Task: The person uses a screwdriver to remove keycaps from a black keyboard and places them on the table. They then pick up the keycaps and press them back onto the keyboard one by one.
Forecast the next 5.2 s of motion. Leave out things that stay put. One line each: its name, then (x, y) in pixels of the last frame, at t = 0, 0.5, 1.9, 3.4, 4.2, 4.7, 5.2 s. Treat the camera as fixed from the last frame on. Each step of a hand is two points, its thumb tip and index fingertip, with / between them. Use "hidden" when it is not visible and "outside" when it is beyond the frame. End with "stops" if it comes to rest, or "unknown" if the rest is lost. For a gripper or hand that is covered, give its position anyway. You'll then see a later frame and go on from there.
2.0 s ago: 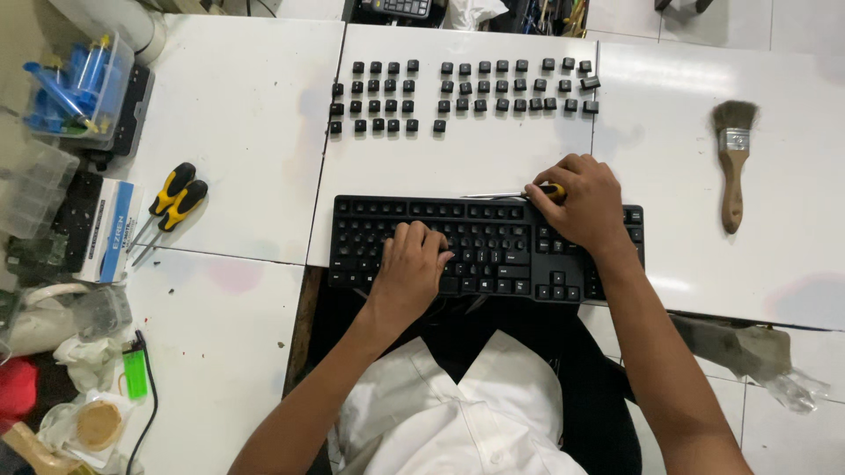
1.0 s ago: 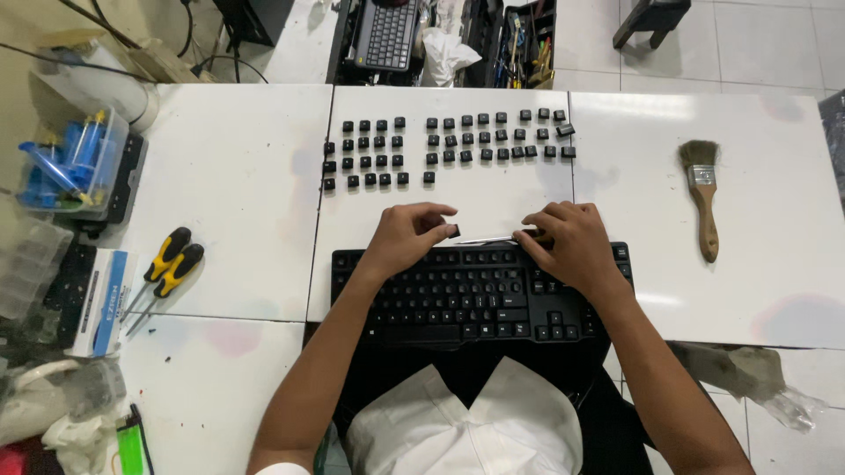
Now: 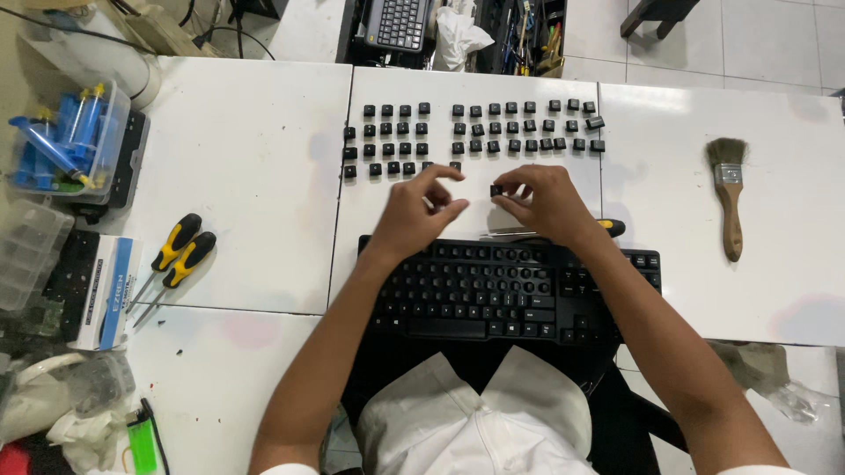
small black keycap: (496, 191) (475, 167) stops
left hand: (465, 207)/(461, 181) (383, 214)/(379, 222) (495, 349)/(493, 245) (494, 344)/(494, 264) stops
right hand: (498, 202)/(496, 186) (476, 177)/(475, 161) (482, 310)/(485, 296) (492, 176)/(493, 163) (509, 287)/(507, 275) (505, 296)/(505, 288) (520, 192)/(519, 186)

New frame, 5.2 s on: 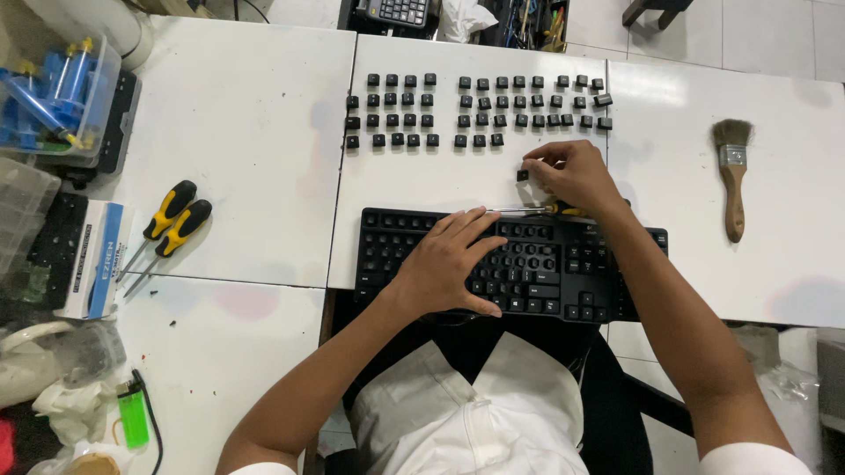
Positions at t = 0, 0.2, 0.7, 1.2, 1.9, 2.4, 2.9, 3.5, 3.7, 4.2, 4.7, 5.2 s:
small black keycap: (523, 174) (523, 176) (516, 148) (513, 139) stops
small black keycap: hidden hidden hidden hidden hidden (535, 174) (531, 171) (533, 139) stops
right hand: (528, 166)/(527, 160) (528, 186)/(524, 160) (520, 155)/(513, 140) (517, 145)/(509, 126) (521, 285)/(516, 265) (545, 173)/(542, 169) (540, 178)/(536, 161) (537, 148)/(537, 132) (538, 145)/(535, 124) (535, 270)/(528, 253) (538, 276)/(535, 266) (553, 152)/(553, 151)

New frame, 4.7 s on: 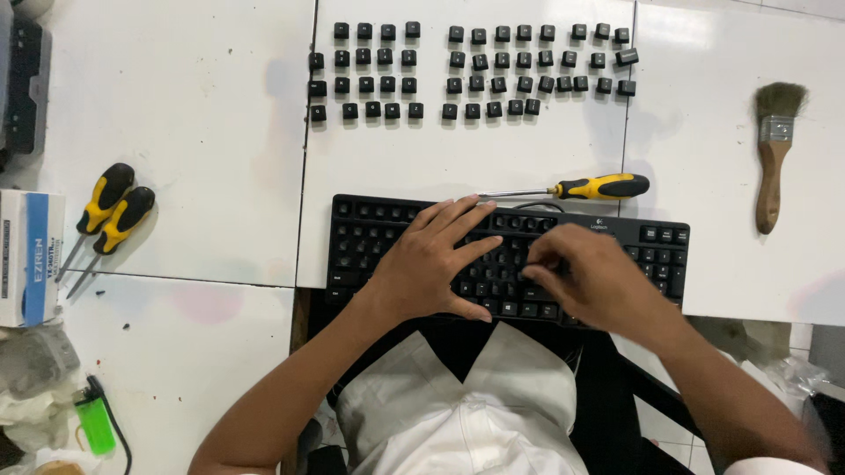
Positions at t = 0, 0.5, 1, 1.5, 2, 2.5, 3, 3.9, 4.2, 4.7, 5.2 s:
small black keycap: hidden (554, 132) (551, 137) (553, 135) (557, 130) (558, 126) (556, 110) stops
right hand: (534, 278)/(532, 266) (561, 126)/(561, 124) (537, 116)/(536, 98) (553, 142)/(554, 118) (565, 126)/(564, 112) (564, 131)/(571, 115) (560, 119)/(561, 100) (542, 291)/(536, 267) (545, 290)/(542, 273) (542, 293)/(541, 282) (586, 153)/(587, 138)

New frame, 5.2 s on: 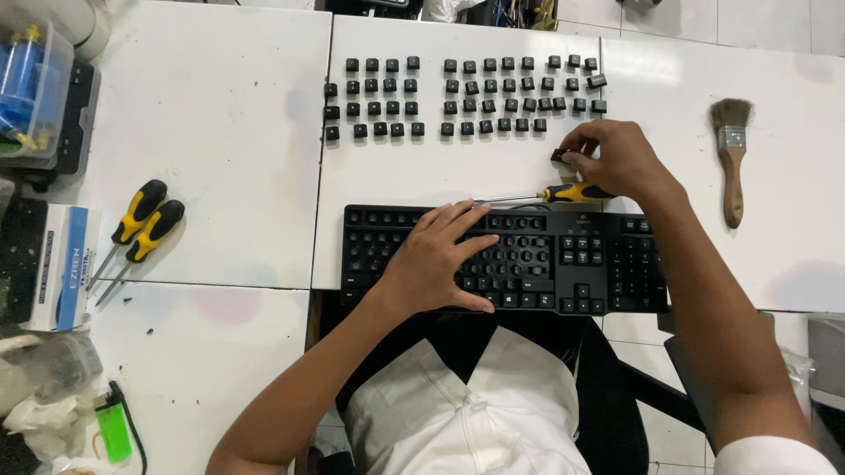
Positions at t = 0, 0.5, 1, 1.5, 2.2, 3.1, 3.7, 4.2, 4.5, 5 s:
wide black keycap: (561, 156) (569, 144) (564, 124) stops
long black keycap: hidden hidden hidden hidden hidden hidden (559, 189) (555, 150) stops
left hand: (493, 314)/(492, 241) (493, 313)/(493, 240) (495, 314)/(492, 240) (494, 315)/(492, 240) (493, 316)/(491, 240) (495, 315)/(491, 242) (495, 314)/(491, 241) (494, 313)/(491, 241) (493, 315)/(490, 242) (493, 310)/(482, 266)
right hand: (570, 161)/(569, 149) (571, 156)/(567, 136) (569, 137)/(565, 117) (550, 278)/(542, 256) (543, 299)/(539, 287) (540, 280)/(530, 262) (561, 202)/(563, 178) (563, 162)/(558, 142) (568, 165)/(565, 141) (530, 238)/(531, 230)

